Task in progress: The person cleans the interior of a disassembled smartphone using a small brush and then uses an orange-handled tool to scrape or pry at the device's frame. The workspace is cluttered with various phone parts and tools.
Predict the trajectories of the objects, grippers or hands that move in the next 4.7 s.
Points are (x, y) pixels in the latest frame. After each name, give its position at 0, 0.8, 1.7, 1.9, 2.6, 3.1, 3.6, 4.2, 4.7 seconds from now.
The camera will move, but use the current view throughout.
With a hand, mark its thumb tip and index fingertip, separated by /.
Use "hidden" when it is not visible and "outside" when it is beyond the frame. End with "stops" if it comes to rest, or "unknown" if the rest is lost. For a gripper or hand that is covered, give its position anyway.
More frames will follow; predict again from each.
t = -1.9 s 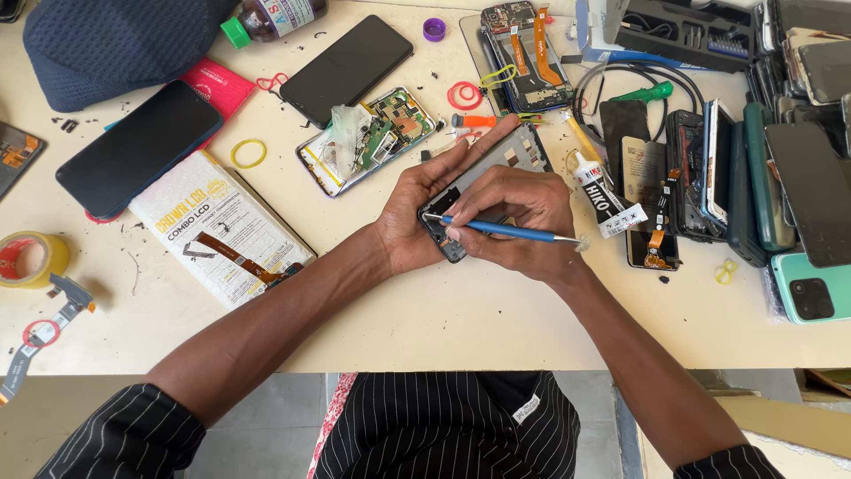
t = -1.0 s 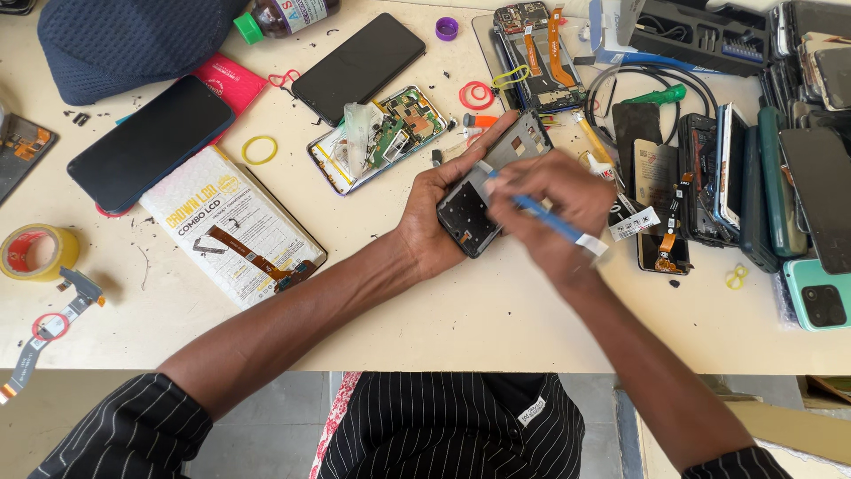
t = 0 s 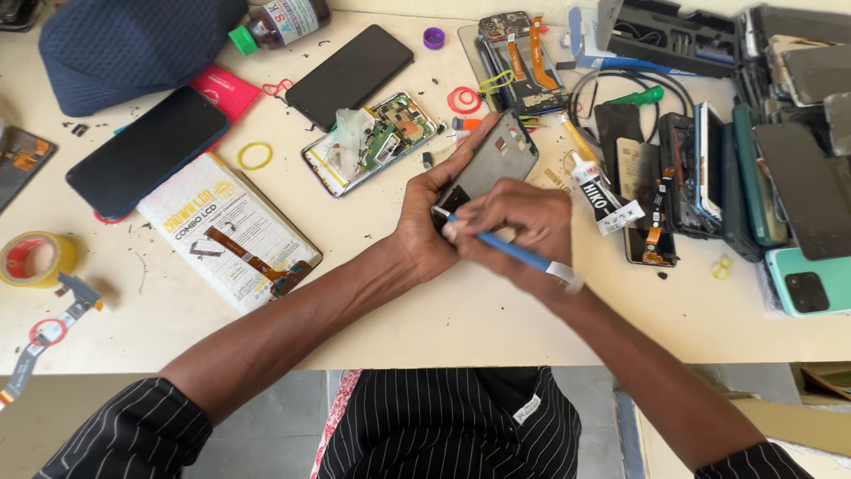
blue-handled metal pry tool: (508, 247) (514, 223) (528, 197) (522, 218) (514, 237) (548, 184) (534, 209) (546, 187) (525, 230)
left hand: (463, 150)/(487, 120) (458, 149)/(481, 115) (477, 138)/(497, 99) (466, 152)/(492, 120) (464, 157)/(488, 123) (463, 151)/(493, 120) (444, 124)/(499, 116) (446, 133)/(499, 128) (450, 127)/(507, 124)
right hand: (456, 230)/(468, 220) (466, 205)/(480, 198) (473, 199)/(490, 201) (464, 211)/(481, 211) (462, 227)/(484, 225) (490, 171)/(504, 176) (490, 190)/(504, 191) (486, 180)/(503, 185) (475, 200)/(492, 207)

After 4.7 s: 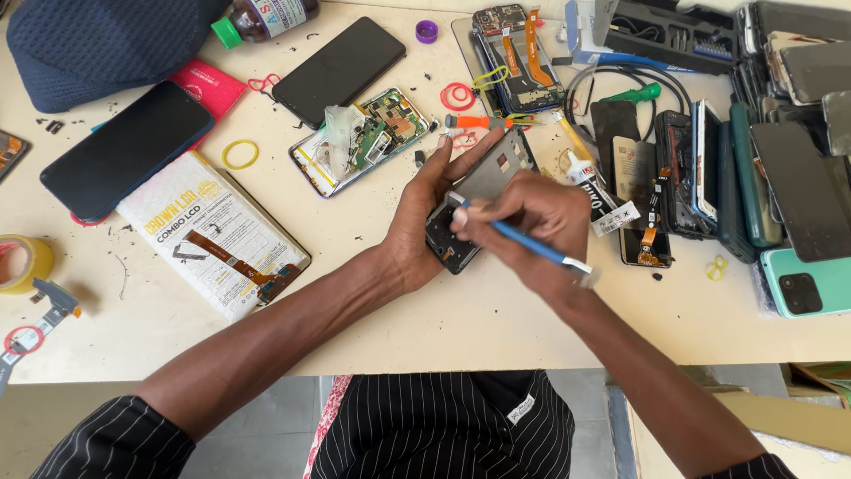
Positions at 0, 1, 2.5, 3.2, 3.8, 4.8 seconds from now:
blue-handled metal pry tool: (521, 238) (534, 198) (490, 263) (515, 225) (494, 234) (513, 216)
left hand: (443, 133)/(501, 128) (449, 130)/(499, 115) (453, 155)/(496, 172) (466, 174)/(513, 175) (463, 157)/(504, 142) (467, 186)/(508, 171)
right hand: (469, 208)/(487, 215) (481, 188)/(493, 187) (440, 227)/(446, 222) (466, 246)/(472, 237) (436, 217)/(444, 211) (452, 233)/(472, 229)

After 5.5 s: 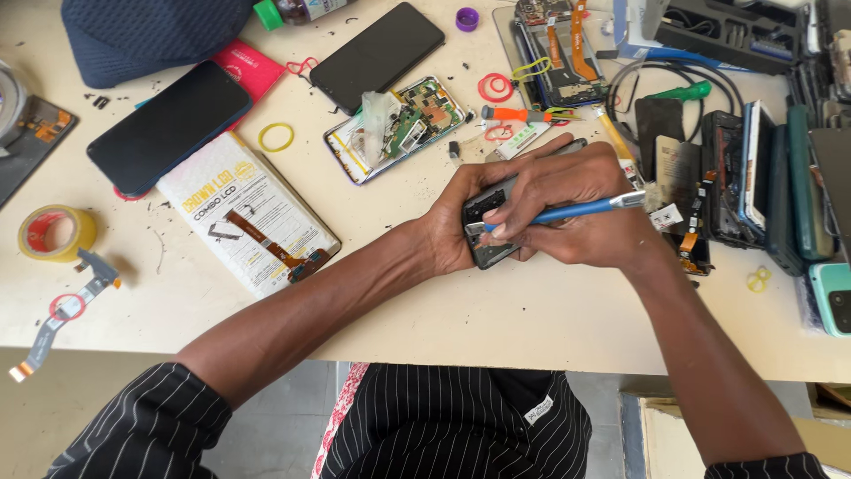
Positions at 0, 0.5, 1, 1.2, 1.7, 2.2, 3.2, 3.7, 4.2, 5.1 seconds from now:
grey and black phone frame: (525, 202) (519, 197) (514, 195) (520, 190) (513, 195) (511, 201) (514, 204) (511, 204) (510, 202) (477, 196)
blue-handled metal pry tool: (558, 213) (582, 205) (570, 206) (535, 244) (573, 202) (593, 199) (597, 188) (578, 209) (589, 195) (678, 177)
left hand: (510, 174)/(570, 140) (504, 160)/(544, 138) (493, 182)/(519, 147) (495, 162)/(542, 131) (494, 163)/(532, 162) (502, 159)/(538, 134) (503, 163)/(540, 138) (494, 166)/(528, 142) (500, 157)/(537, 147) (496, 235)/(528, 203)
right hand: (497, 238)/(510, 234) (514, 181)/(528, 190) (503, 187)/(516, 190) (481, 213)/(494, 217) (504, 189)/(518, 193) (537, 173)/(550, 178) (539, 179)/(550, 177) (515, 194)/(525, 196) (531, 174)/(543, 175) (632, 140)/(643, 144)

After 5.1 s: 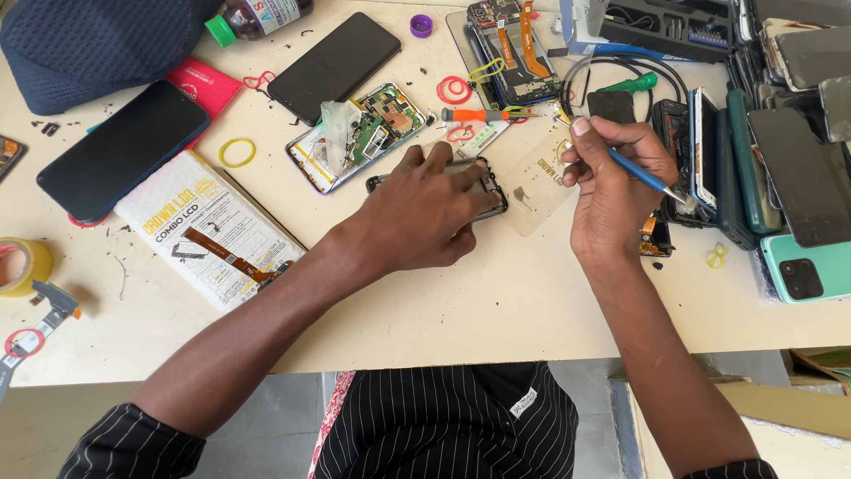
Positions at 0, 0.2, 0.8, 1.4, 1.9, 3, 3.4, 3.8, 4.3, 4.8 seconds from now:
grey and black phone frame: (439, 194) (444, 190) (436, 177) (445, 202) (425, 184) (455, 192) (458, 192) (457, 192) (460, 188) (453, 192)
blue-handled metal pry tool: (625, 161) (625, 162) (562, 188) (471, 241) (532, 186) (493, 238) (481, 258) (512, 211) (488, 257) (502, 211)
left hand: (460, 232)/(489, 198) (459, 230)/(492, 200) (436, 143)/(472, 87) (431, 128)/(482, 141) (399, 117)/(445, 99) (431, 128)/(485, 151) (432, 131)/(493, 134) (443, 132)/(491, 157) (433, 139)/(492, 153) (439, 126)/(491, 147)
right hand: (581, 129)/(591, 132) (582, 129)/(594, 131) (541, 215)/(553, 176) (507, 206)/(517, 191) (541, 158)/(524, 159) (452, 252)/(453, 243) (451, 277)/(448, 266) (462, 219)/(471, 214) (456, 246)/(471, 240) (450, 221)/(460, 219)

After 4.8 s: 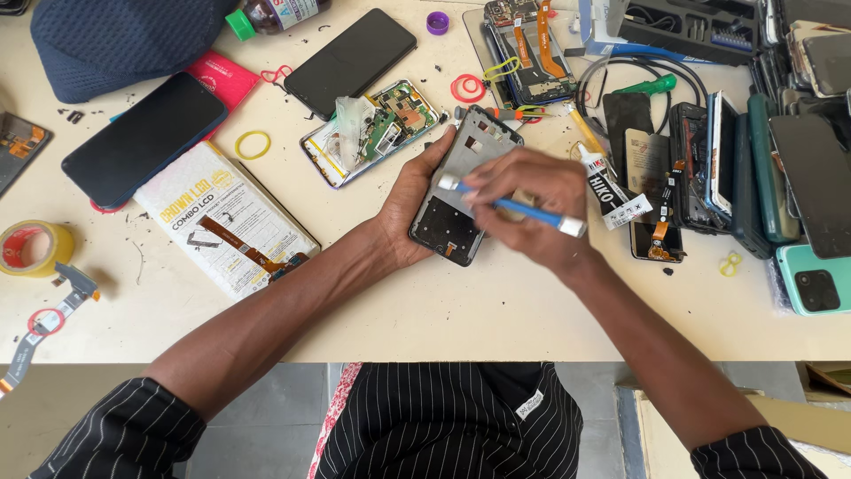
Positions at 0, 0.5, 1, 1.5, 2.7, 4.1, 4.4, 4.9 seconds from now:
grey and black phone frame: (465, 186) (472, 187) (474, 194) (470, 204) (469, 217) (466, 220) (475, 224) (480, 169)
blue-handled metal pry tool: (513, 205) (526, 206) (526, 215) (560, 173) (561, 178) (617, 172) (630, 166) (571, 178)
left hand: (454, 120)/(505, 143) (462, 125)/(505, 160) (464, 130)/(501, 157) (446, 126)/(511, 157) (431, 128)/(499, 139) (419, 118)/(515, 133) (418, 119)/(522, 136) (393, 103)/(456, 72)
right hand: (462, 213)/(471, 211) (474, 216)/(482, 211) (491, 201)/(497, 196) (512, 166)/(522, 163) (509, 158)/(522, 162) (570, 156)/(578, 157) (576, 143)/(585, 145) (528, 148)/(517, 130)

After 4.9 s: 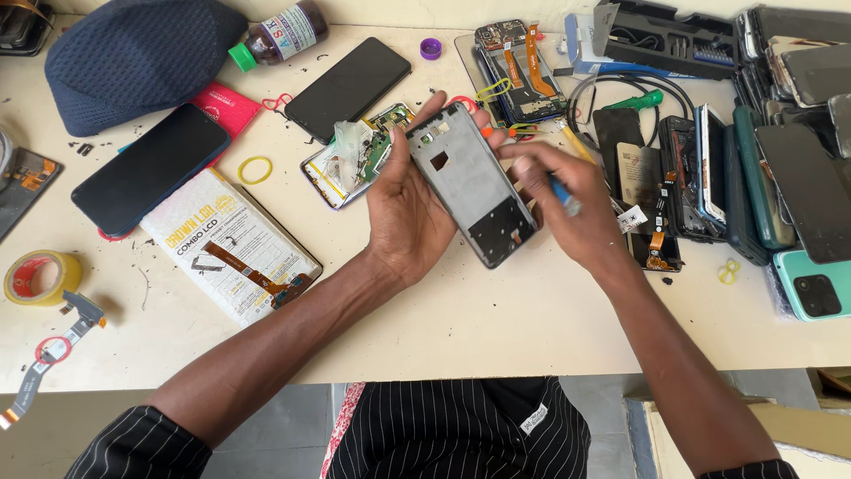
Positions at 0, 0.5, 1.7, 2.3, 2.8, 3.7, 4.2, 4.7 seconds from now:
grey and black phone frame: (471, 186) (500, 234) (470, 201) (470, 209) (464, 217) (466, 233) stops
blue-handled metal pry tool: (560, 192) (561, 211) (505, 240) (505, 241) (533, 214) (547, 196) (544, 196) (558, 196)
left hand: (385, 127)/(444, 95) (469, 150)/(545, 192) (458, 161)/(494, 180) (455, 168)/(488, 184) (458, 164)/(490, 191) (460, 173)/(486, 157) (439, 155)/(501, 161) (435, 153)/(496, 157)
right hand: (517, 164)/(505, 148) (520, 201)/(499, 185) (460, 235)/(467, 229) (463, 236)/(475, 232) (491, 193)/(496, 187) (503, 186)/(511, 179) (504, 183)/(515, 181) (514, 185)/(525, 183)

